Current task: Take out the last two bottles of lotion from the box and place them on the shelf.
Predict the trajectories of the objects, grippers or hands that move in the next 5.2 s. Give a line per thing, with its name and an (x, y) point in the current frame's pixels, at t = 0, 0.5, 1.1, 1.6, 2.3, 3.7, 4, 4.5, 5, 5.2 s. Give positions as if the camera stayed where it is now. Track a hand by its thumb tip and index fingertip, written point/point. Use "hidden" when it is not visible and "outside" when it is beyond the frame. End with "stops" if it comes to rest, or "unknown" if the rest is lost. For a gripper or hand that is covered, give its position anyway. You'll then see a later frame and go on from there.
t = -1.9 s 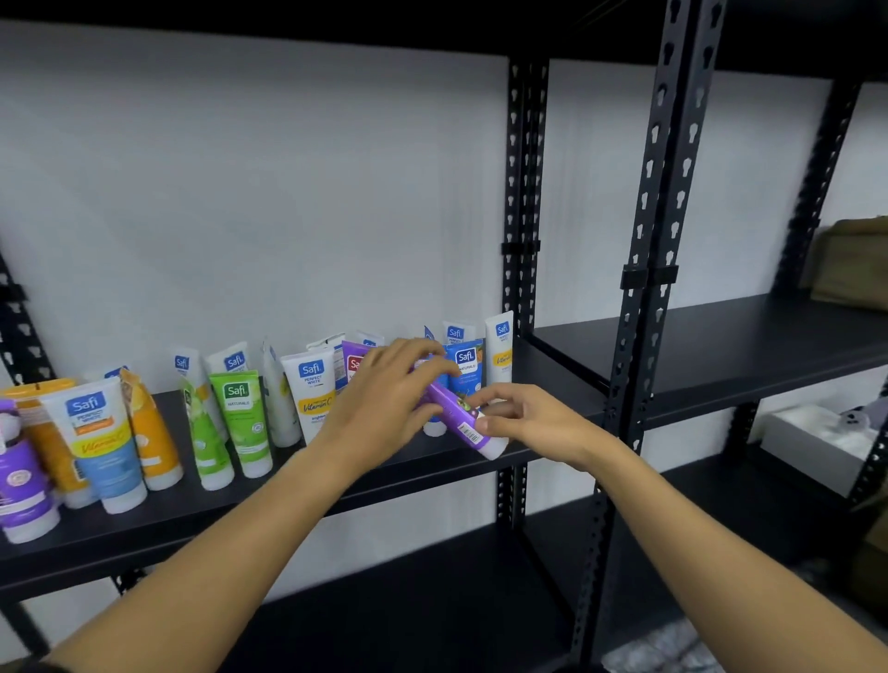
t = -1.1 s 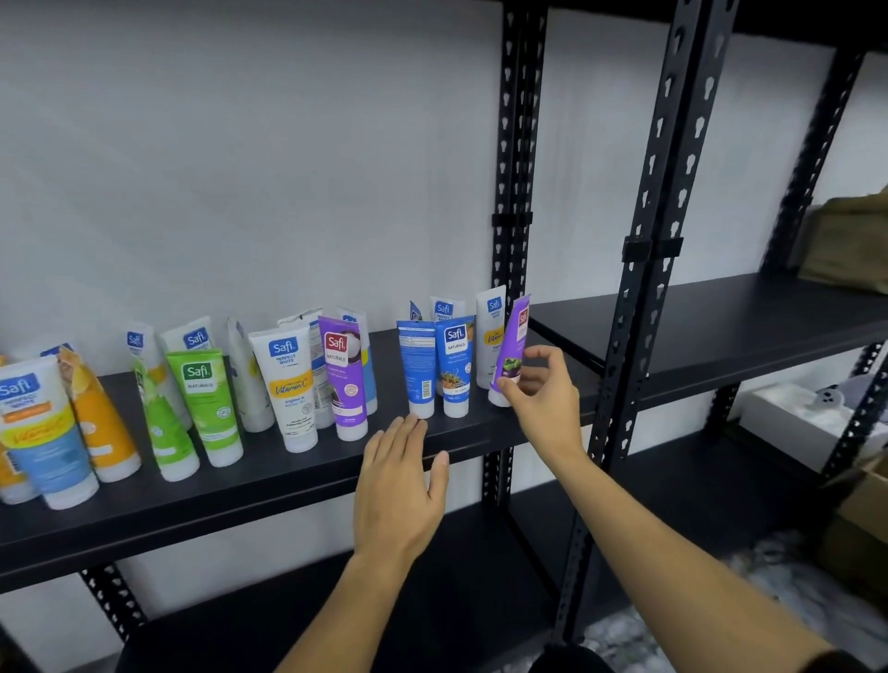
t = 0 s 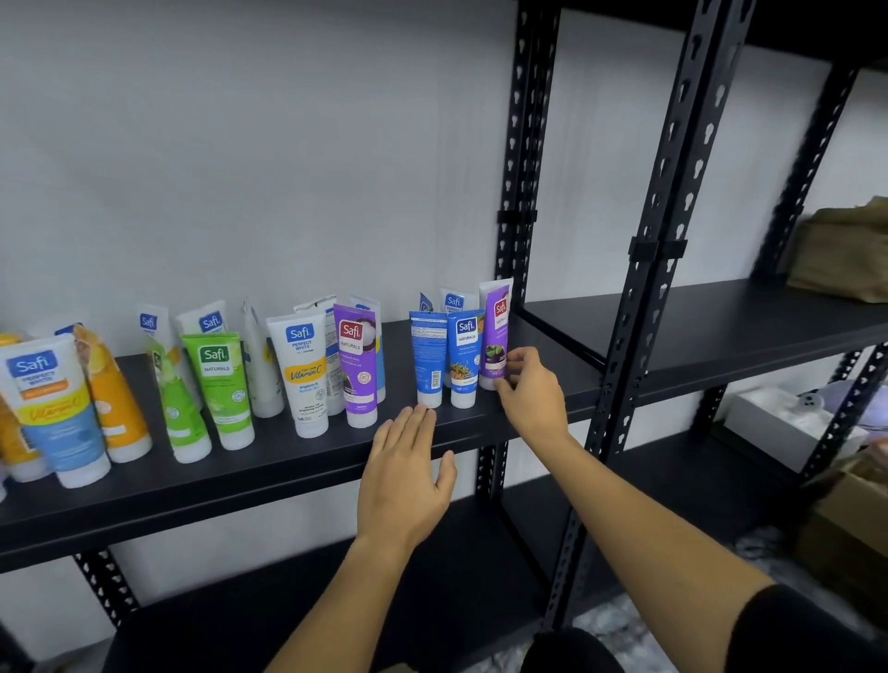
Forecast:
left hand: (449, 449)/(432, 405) (430, 480)/(420, 421) outside/(261, 643) outside outside outside outside outside outside outside
right hand: (493, 376)/(509, 360) (478, 440)/(491, 398) (328, 649)/(339, 585) outside outside outside outside outside outside outside

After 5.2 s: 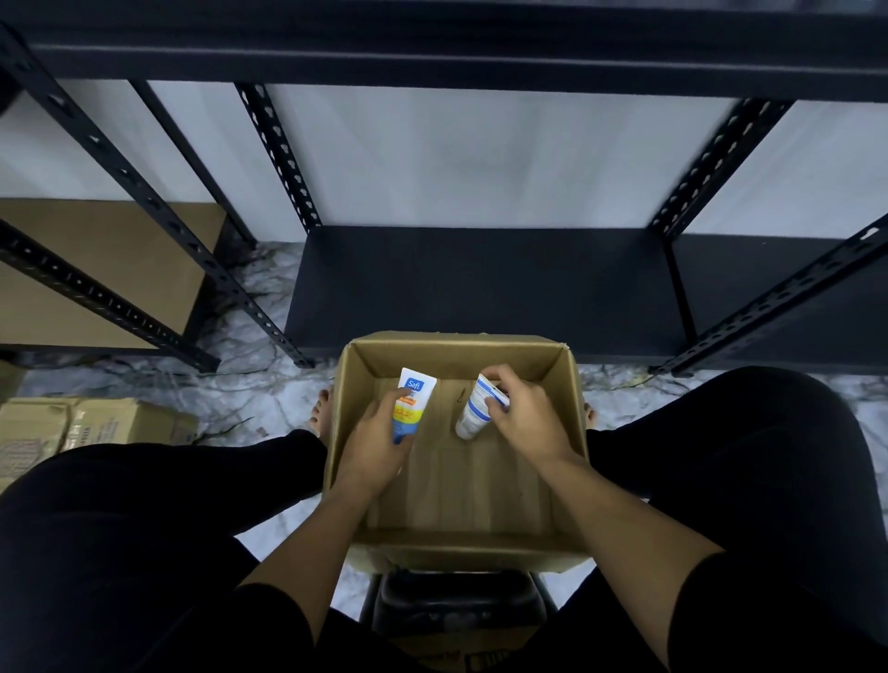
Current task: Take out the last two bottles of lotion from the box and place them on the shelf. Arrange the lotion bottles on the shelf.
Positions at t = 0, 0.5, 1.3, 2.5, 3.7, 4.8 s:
white, yellow and blue Safi tube: (409, 405) (396, 339) outside outside outside outside
white Safi tube with blue-striped back: (479, 408) (476, 340) outside outside outside outside
left hand: (414, 436)/(411, 393) (404, 378)/(394, 324) (150, 19)/outside outside outside outside
right hand: (493, 402)/(483, 376) (489, 330)/(477, 297) outside outside outside outside

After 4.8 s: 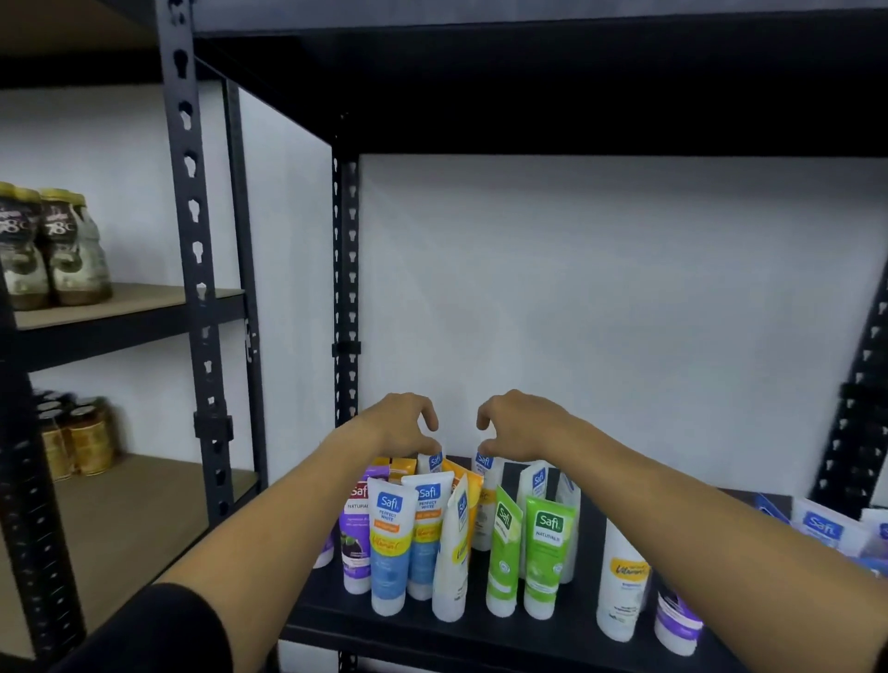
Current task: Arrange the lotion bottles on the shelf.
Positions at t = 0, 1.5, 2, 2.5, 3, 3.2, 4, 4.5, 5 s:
white Safi tube with yellow band: (430, 459) (366, 420) (363, 423) (364, 422) (365, 423) (363, 423) (363, 423) (364, 415) (364, 415)
white Safi tube with yellow band: (486, 500) (429, 423) (413, 420) (415, 425) (409, 429) (411, 429) (423, 429) (427, 448) (427, 448)
left hand: (441, 447)/(437, 428) (362, 390)/(373, 385) (360, 393)/(371, 391) (356, 411)/(334, 380) (368, 444)/(352, 410) (367, 444)/(352, 410) (367, 445)/(352, 411) (333, 412)/(324, 397) (330, 413)/(346, 409)
right hand: (479, 446)/(481, 419) (432, 389)/(416, 378) (416, 389)/(402, 378) (419, 395)/(405, 383) (413, 400)/(399, 390) (415, 400)/(402, 391) (428, 400)/(412, 393) (424, 394)/(420, 378) (391, 431)/(388, 421)

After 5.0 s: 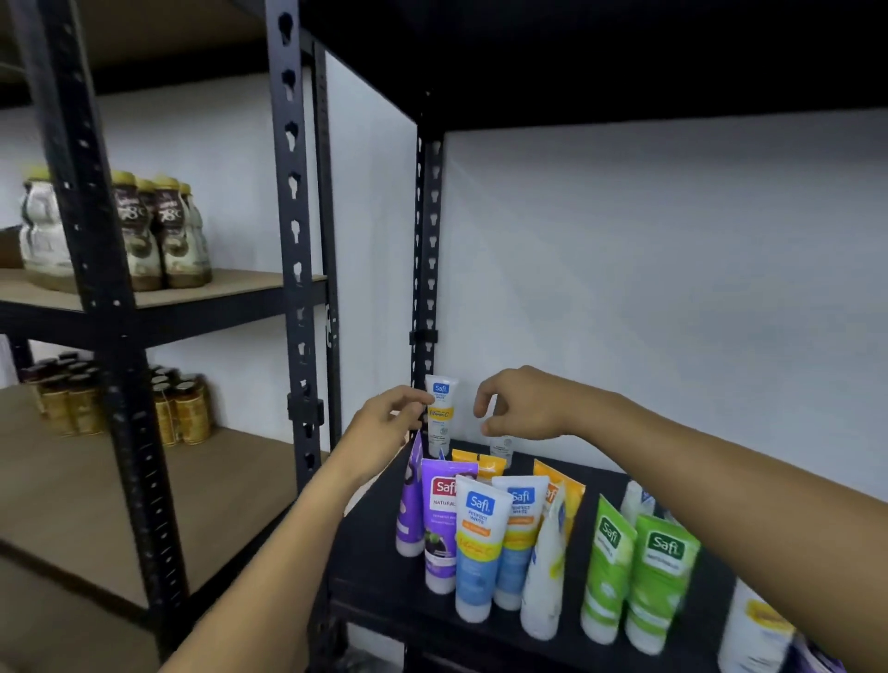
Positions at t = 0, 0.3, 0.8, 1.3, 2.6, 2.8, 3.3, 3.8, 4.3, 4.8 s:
purple Safi lotion tube: (411, 500) (408, 498) (402, 492) (403, 491) (578, 427) (583, 436) (586, 441) (587, 440) (579, 439) (579, 438)
orange Safi lotion tube: (480, 465) (478, 462) (493, 467) (496, 461) (643, 436) (648, 445) (649, 451) (650, 452) (639, 451) (637, 458)
left hand: (416, 402)/(433, 399) (406, 442)/(429, 438) (413, 446)/(409, 425) (415, 451)/(418, 426) (589, 392)/(592, 379) (595, 403)/(597, 389) (598, 408)/(598, 395) (599, 411)/(598, 397) (590, 407)/(589, 394) (579, 399)/(580, 387)
right hand: (480, 426)/(476, 414) (476, 461)/(465, 444) (498, 445)/(487, 455) (502, 448)/(478, 429) (647, 395)/(627, 382) (651, 405)/(631, 393) (653, 411)/(634, 399) (655, 412)/(637, 400) (646, 413)/(628, 402) (639, 406)/(622, 392)

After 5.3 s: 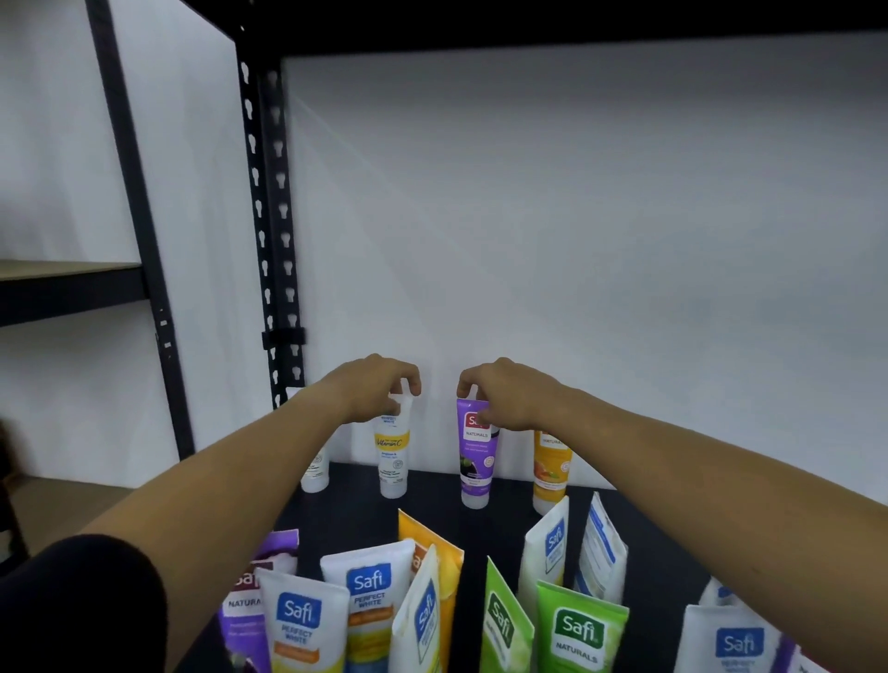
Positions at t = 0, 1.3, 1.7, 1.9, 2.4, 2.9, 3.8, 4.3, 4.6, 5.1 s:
white, yellow and blue Safi tube: (302, 631) (302, 631) (302, 631) (302, 631) (302, 631) (302, 631) (322, 649) (316, 659) (306, 626) (435, 342)
purple Safi lotion tube: (250, 604) (250, 604) (250, 604) (250, 604) (250, 604) (250, 604) (247, 640) (235, 652) (179, 649) (259, 368)
left hand: (396, 409)/(415, 394) (387, 405)/(405, 398) (387, 406)/(404, 397) (388, 405)/(405, 397) (381, 395)/(397, 373) (283, 449)/(288, 443) (209, 580)/(232, 555) (199, 610)/(214, 570) (153, 583)/(165, 533) (241, 252)/(247, 212)
right hand: (470, 424)/(464, 388) (457, 423)/(452, 392) (458, 425)/(454, 392) (457, 424)/(453, 390) (455, 404)/(447, 371) (375, 467)/(363, 437) (287, 614)/(278, 562) (284, 626)/(260, 582) (266, 560)/(240, 526) (436, 205)/(410, 170)

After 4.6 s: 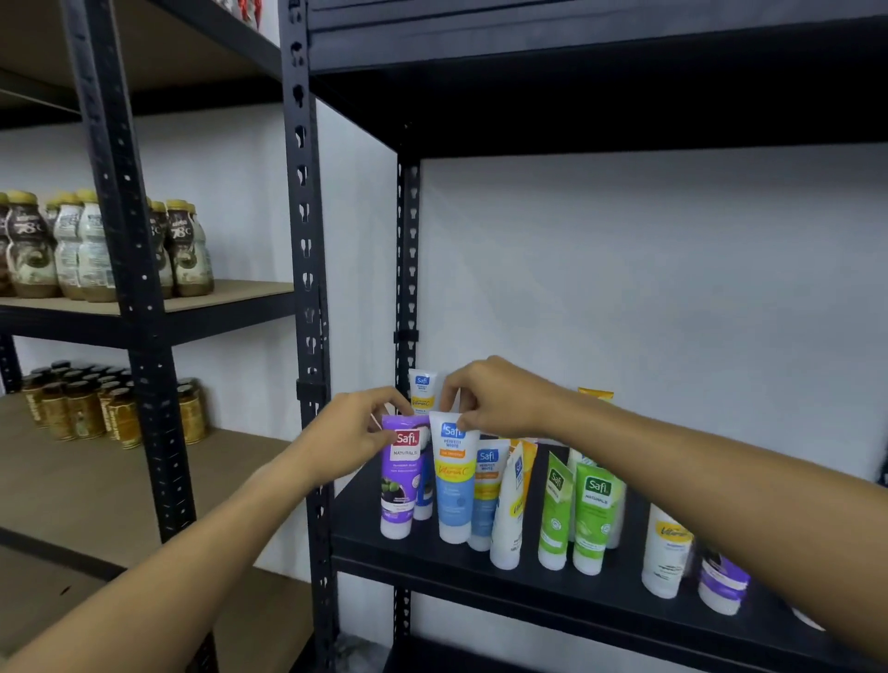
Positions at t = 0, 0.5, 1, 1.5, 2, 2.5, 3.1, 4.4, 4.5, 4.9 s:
white, yellow and blue Safi tube: (455, 476) (528, 335) (705, 340) (755, 384) (749, 421) (740, 434) (730, 445) (743, 447) stops
purple Safi lotion tube: (401, 475) (450, 343) (594, 338) (665, 381) (670, 421) (671, 435) stops
left hand: (407, 431)/(410, 412) (459, 295)/(463, 280) (615, 290)/(611, 273) (684, 344)/(681, 332) (689, 397)/(686, 383) (681, 409)/(677, 396) (674, 413)/(673, 395) (673, 416)/(676, 397) (673, 417)/(676, 398) (671, 401)/(670, 383)
right hand: (456, 423)/(443, 410) (537, 279)/(527, 265) (726, 286)/(712, 274) (778, 335)/(759, 327) (766, 380)/(749, 372) (754, 395)/(739, 388) (745, 406)/(727, 399) (760, 409)/(741, 407) (762, 410)/(742, 408) (748, 403)/(736, 390)

